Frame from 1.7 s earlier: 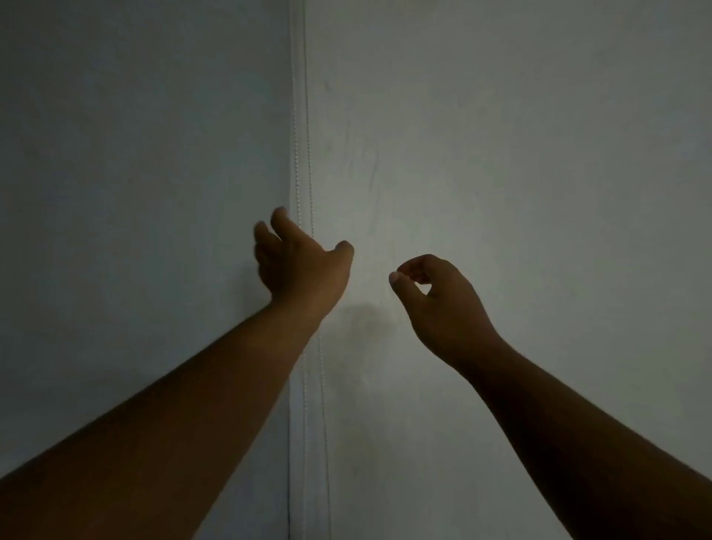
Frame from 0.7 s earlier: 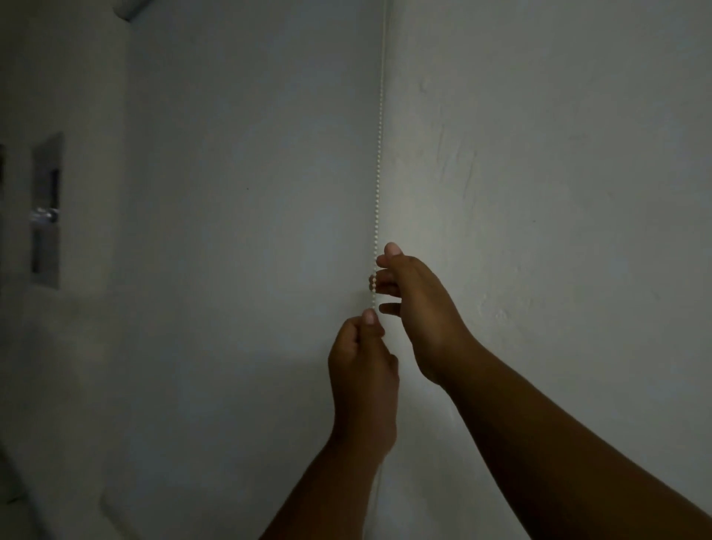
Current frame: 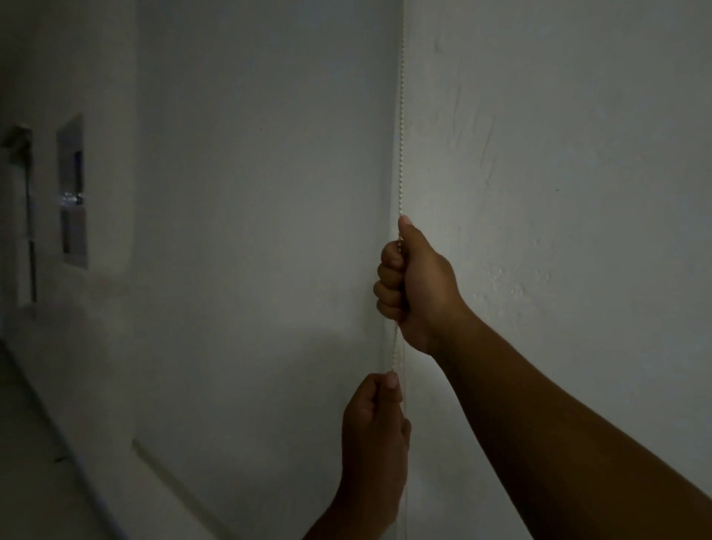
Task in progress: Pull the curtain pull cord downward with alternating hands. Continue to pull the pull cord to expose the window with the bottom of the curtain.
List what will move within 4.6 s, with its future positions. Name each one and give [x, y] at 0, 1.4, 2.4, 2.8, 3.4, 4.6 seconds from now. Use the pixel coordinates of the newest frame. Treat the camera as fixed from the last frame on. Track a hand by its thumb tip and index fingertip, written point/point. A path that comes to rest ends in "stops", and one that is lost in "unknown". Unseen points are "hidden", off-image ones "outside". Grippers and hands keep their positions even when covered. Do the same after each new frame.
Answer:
white beaded pull cord: [399, 251] [384, 281] [374, 299] [376, 299] [391, 294] [393, 299]
gray roller curtain: [261, 251] [271, 243] [263, 256] [258, 257] [267, 257] [270, 231]
left hand: [392, 371]/[413, 400] [377, 244]/[401, 256] [375, 329]/[394, 357] [376, 362]/[386, 398] [388, 407]/[388, 444] [395, 242]/[412, 258]
right hand: [401, 219]/[401, 267] [374, 394]/[376, 446] [406, 285]/[373, 295] [385, 220]/[357, 237] [399, 259]/[388, 306] [387, 398]/[377, 455]

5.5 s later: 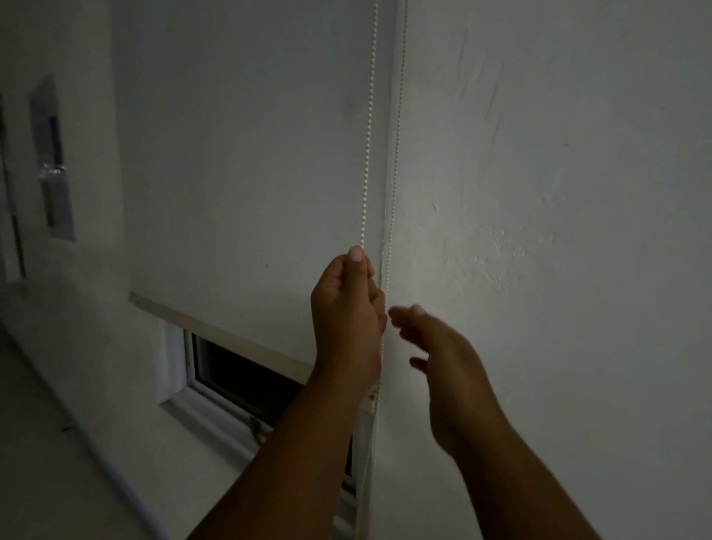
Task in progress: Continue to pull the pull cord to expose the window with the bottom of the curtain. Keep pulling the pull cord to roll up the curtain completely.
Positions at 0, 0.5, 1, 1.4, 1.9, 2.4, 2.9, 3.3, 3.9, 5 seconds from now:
white beaded pull cord: [363, 245] [381, 273] [392, 265] [395, 273] [386, 271] [368, 242] [366, 284] [373, 294] [381, 264] [365, 251]
gray roller curtain: [250, 173] [252, 166] [253, 164] [253, 152] [257, 143] [252, 144] [256, 141] [257, 137] [255, 133] [262, 111]
left hand: [355, 249]/[378, 278] [381, 340]/[405, 357] [384, 373]/[402, 398] [371, 351]/[391, 349] [387, 225]/[406, 224] [366, 242]/[399, 251] [370, 301]/[396, 304] [375, 351]/[400, 354] [360, 361]/[380, 397] [361, 252]/[387, 273]
right hand: [412, 308]/[391, 305] [391, 219]/[362, 236] [395, 239]/[389, 292] [394, 288]/[383, 345] [381, 365]/[364, 422] [361, 397]/[342, 431] [403, 320]/[367, 312] [362, 235]/[341, 243] [381, 265]/[379, 322] [369, 387]/[339, 413]

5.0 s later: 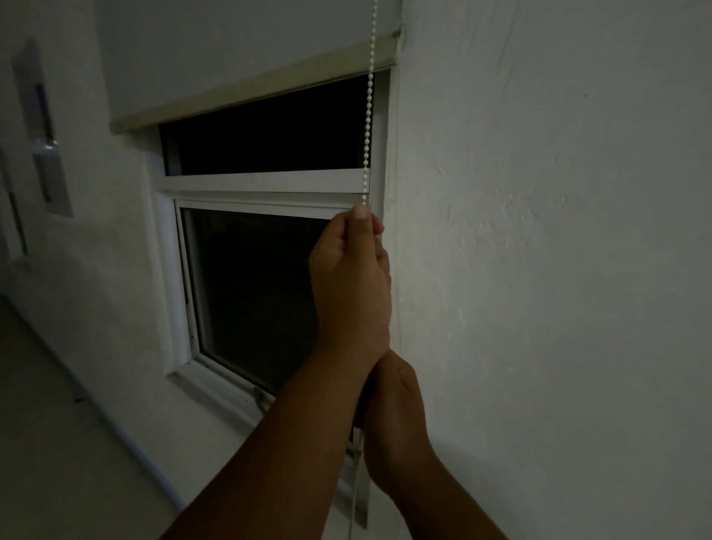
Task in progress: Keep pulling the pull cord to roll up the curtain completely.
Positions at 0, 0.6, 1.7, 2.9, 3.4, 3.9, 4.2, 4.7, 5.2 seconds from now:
white beaded pull cord: [364, 212] [372, 249] [401, 240] [369, 248] [374, 275] [378, 273] [384, 252] [397, 279] [374, 244]
gray roller curtain: [245, 47] [236, 20] outside outside [93, 6] hidden hidden hidden hidden
left hand: [359, 212]/[386, 234] [368, 264]/[395, 277] [390, 361]/[402, 385] [368, 252]/[389, 278] [377, 303]/[398, 297] [380, 345]/[395, 367] [380, 371]/[399, 395] [374, 302]/[402, 293] [371, 224]/[395, 240]
right hand: [368, 354]/[337, 380] [414, 278]/[385, 266] [402, 237]/[392, 293] [381, 366]/[361, 398] [397, 270]/[354, 283] [375, 201]/[340, 241] [387, 237]/[379, 295] [399, 290]/[369, 344] [368, 355]/[358, 381]

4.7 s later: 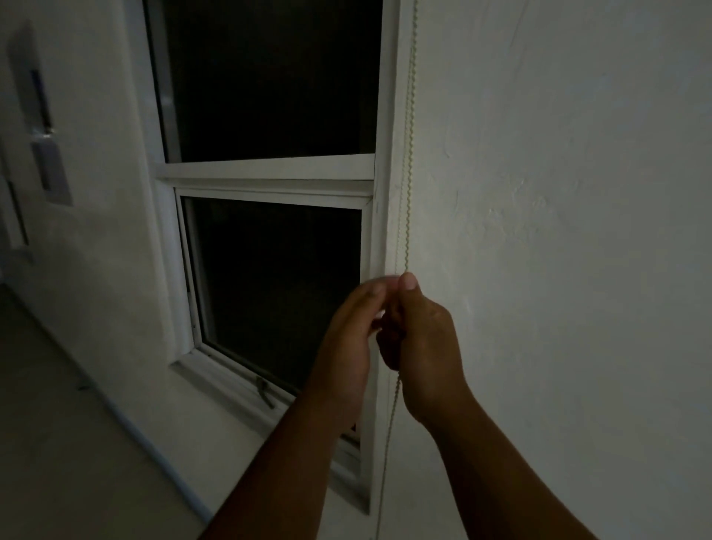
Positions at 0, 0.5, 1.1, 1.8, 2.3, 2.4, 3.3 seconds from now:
white beaded pull cord: [406, 265] [381, 229] [378, 236] [395, 241] [403, 250] [402, 255] [380, 214]
left hand: [382, 288]/[410, 280] [379, 208]/[404, 225] [374, 240]/[402, 258] [394, 324]/[414, 349] [374, 333]/[405, 346] [354, 311]/[399, 320] [374, 196]/[397, 202]
right hand: [407, 276]/[377, 331] [374, 343]/[365, 369] [436, 246]/[390, 250] [402, 191]/[385, 241] [404, 253]/[399, 313] [402, 263]/[393, 324] [386, 314]/[370, 366]

